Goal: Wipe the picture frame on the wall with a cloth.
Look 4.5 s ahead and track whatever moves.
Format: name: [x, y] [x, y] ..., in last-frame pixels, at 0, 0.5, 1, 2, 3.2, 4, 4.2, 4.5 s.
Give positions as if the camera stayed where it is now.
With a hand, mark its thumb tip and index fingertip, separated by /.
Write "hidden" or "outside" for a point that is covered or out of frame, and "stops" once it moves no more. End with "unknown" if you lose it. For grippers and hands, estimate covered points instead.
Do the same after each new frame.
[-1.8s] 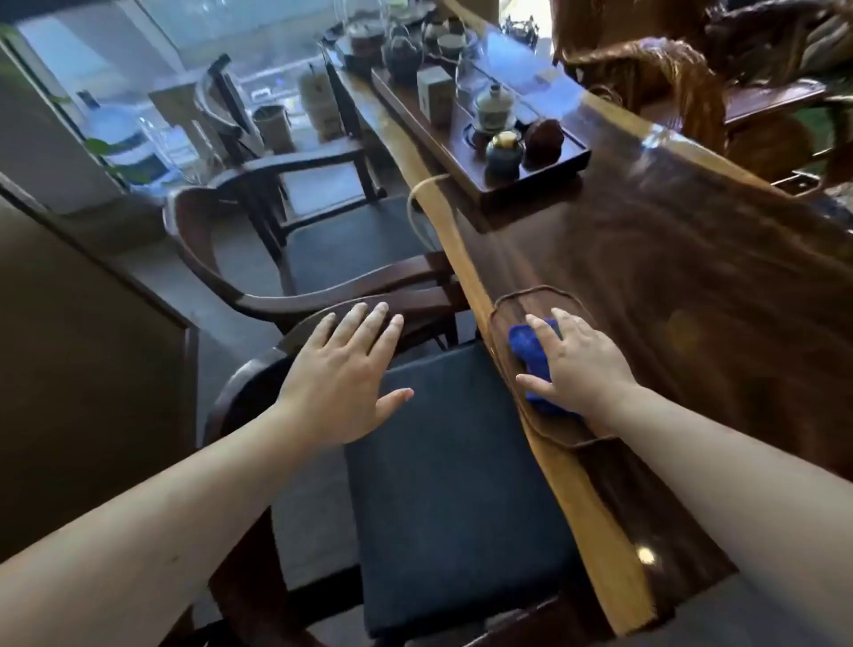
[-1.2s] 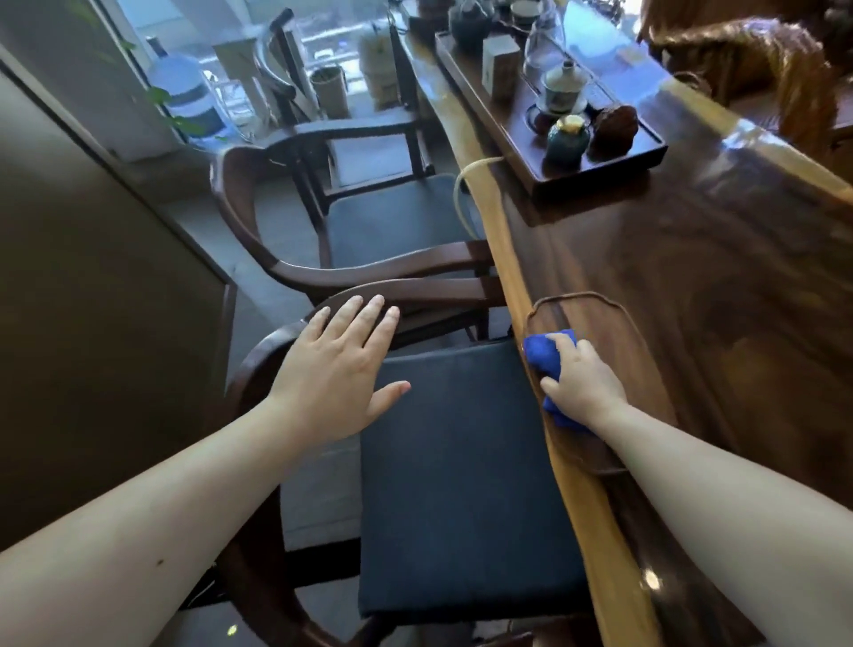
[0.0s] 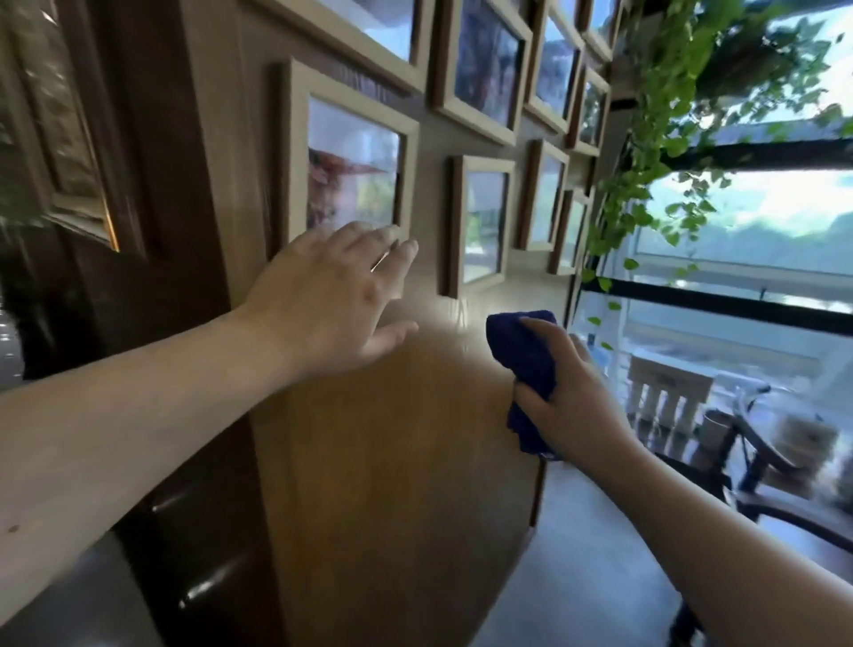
blue cloth: [526, 367] [421, 214] [352, 150] [384, 197] [365, 263] [401, 234] [442, 215] [487, 217]
left hand: [413, 326]/[397, 242] [351, 192]/[326, 113] [329, 180]/[304, 67] [314, 146]/[304, 68] [318, 143]/[305, 69] [365, 189]/[360, 115] [404, 199]/[399, 133] [446, 204]/[443, 144]
right hand: [520, 381]/[525, 318] [411, 227]/[417, 170] [341, 180]/[332, 121] [379, 222]/[386, 160] [380, 289]/[352, 245] [403, 260]/[390, 212] [436, 233]/[436, 184] [483, 221]/[492, 183]

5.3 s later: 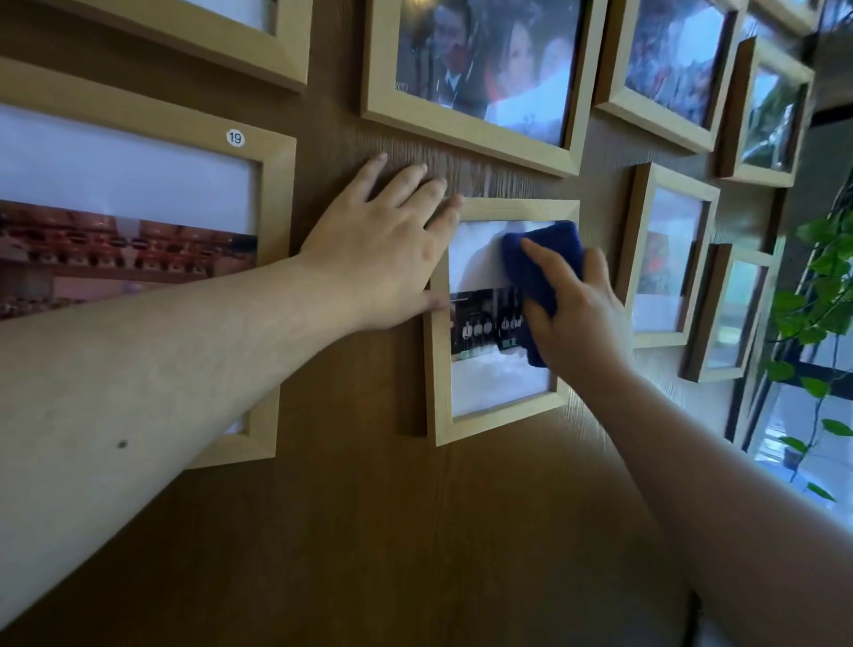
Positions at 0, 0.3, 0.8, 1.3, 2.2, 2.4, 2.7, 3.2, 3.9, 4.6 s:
blue cloth: [538, 280] [491, 310] [544, 313] [558, 358] [566, 362] [555, 276] [536, 105] outside [512, 49] [522, 93]
left hand: [455, 294]/[461, 180] [454, 290]/[462, 181] [451, 291]/[460, 183] [452, 291]/[461, 182] [453, 290]/[462, 181] [456, 254]/[459, 137] [436, 112]/outside [421, 69]/outside [420, 80]/outside [418, 86]/outside
right hand: [529, 293]/[533, 240] [484, 329]/[478, 270] [530, 326]/[535, 272] [551, 378]/[544, 327] [570, 396]/[555, 345] [556, 307]/[545, 246] [526, 123]/[525, 40] outside [509, 44]/outside [518, 104]/[512, 22]

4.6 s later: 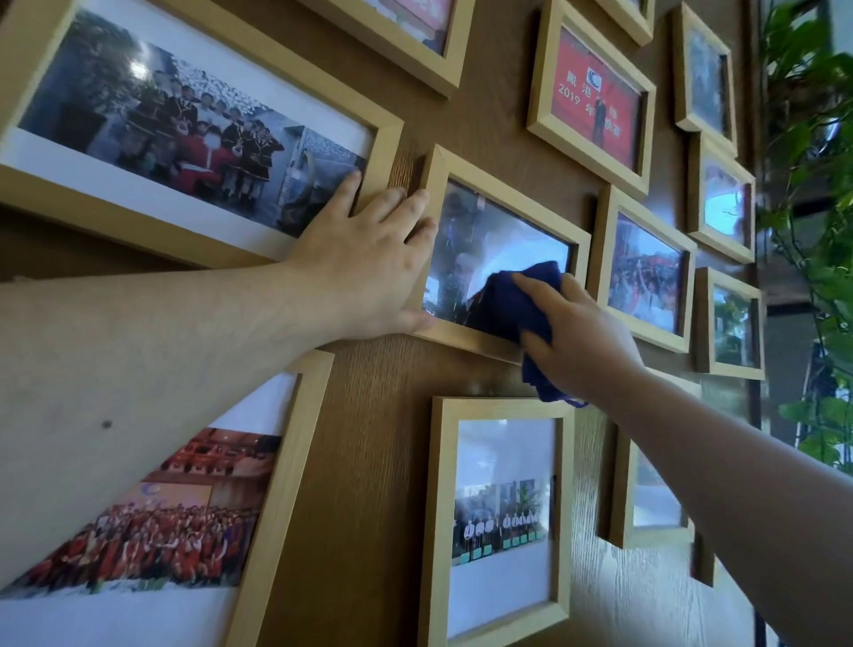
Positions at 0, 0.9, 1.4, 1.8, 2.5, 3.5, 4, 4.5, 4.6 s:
blue cloth: [525, 317] [567, 333] [429, 206] [249, 105] [342, 176] [153, 164] [194, 196] [327, 270] [328, 282]
right hand: [522, 326]/[517, 268] [567, 350]/[553, 303] [420, 231]/[418, 150] [238, 129]/[225, 23] [332, 195]/[339, 128] [153, 190]/[135, 102] [201, 232]/[172, 164] [329, 287]/[308, 222] [333, 301]/[308, 231]

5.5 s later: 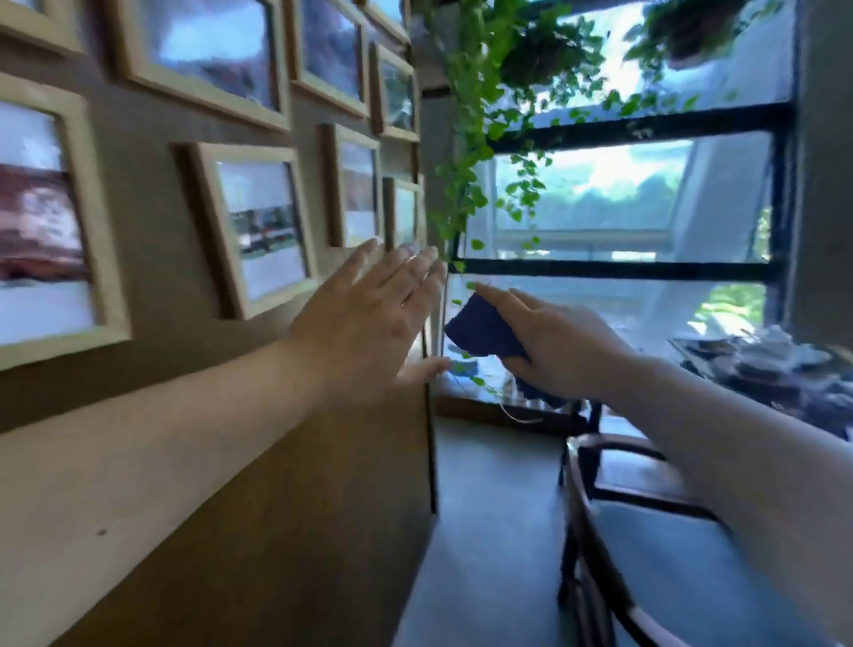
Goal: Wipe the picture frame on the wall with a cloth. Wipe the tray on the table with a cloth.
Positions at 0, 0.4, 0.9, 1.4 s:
blue cloth: [485, 334] [727, 494] outside outside
left hand: [450, 353]/[427, 265] [647, 488]/[626, 392] outside outside
right hand: [500, 346]/[478, 275] [744, 515]/[723, 425] outside outside

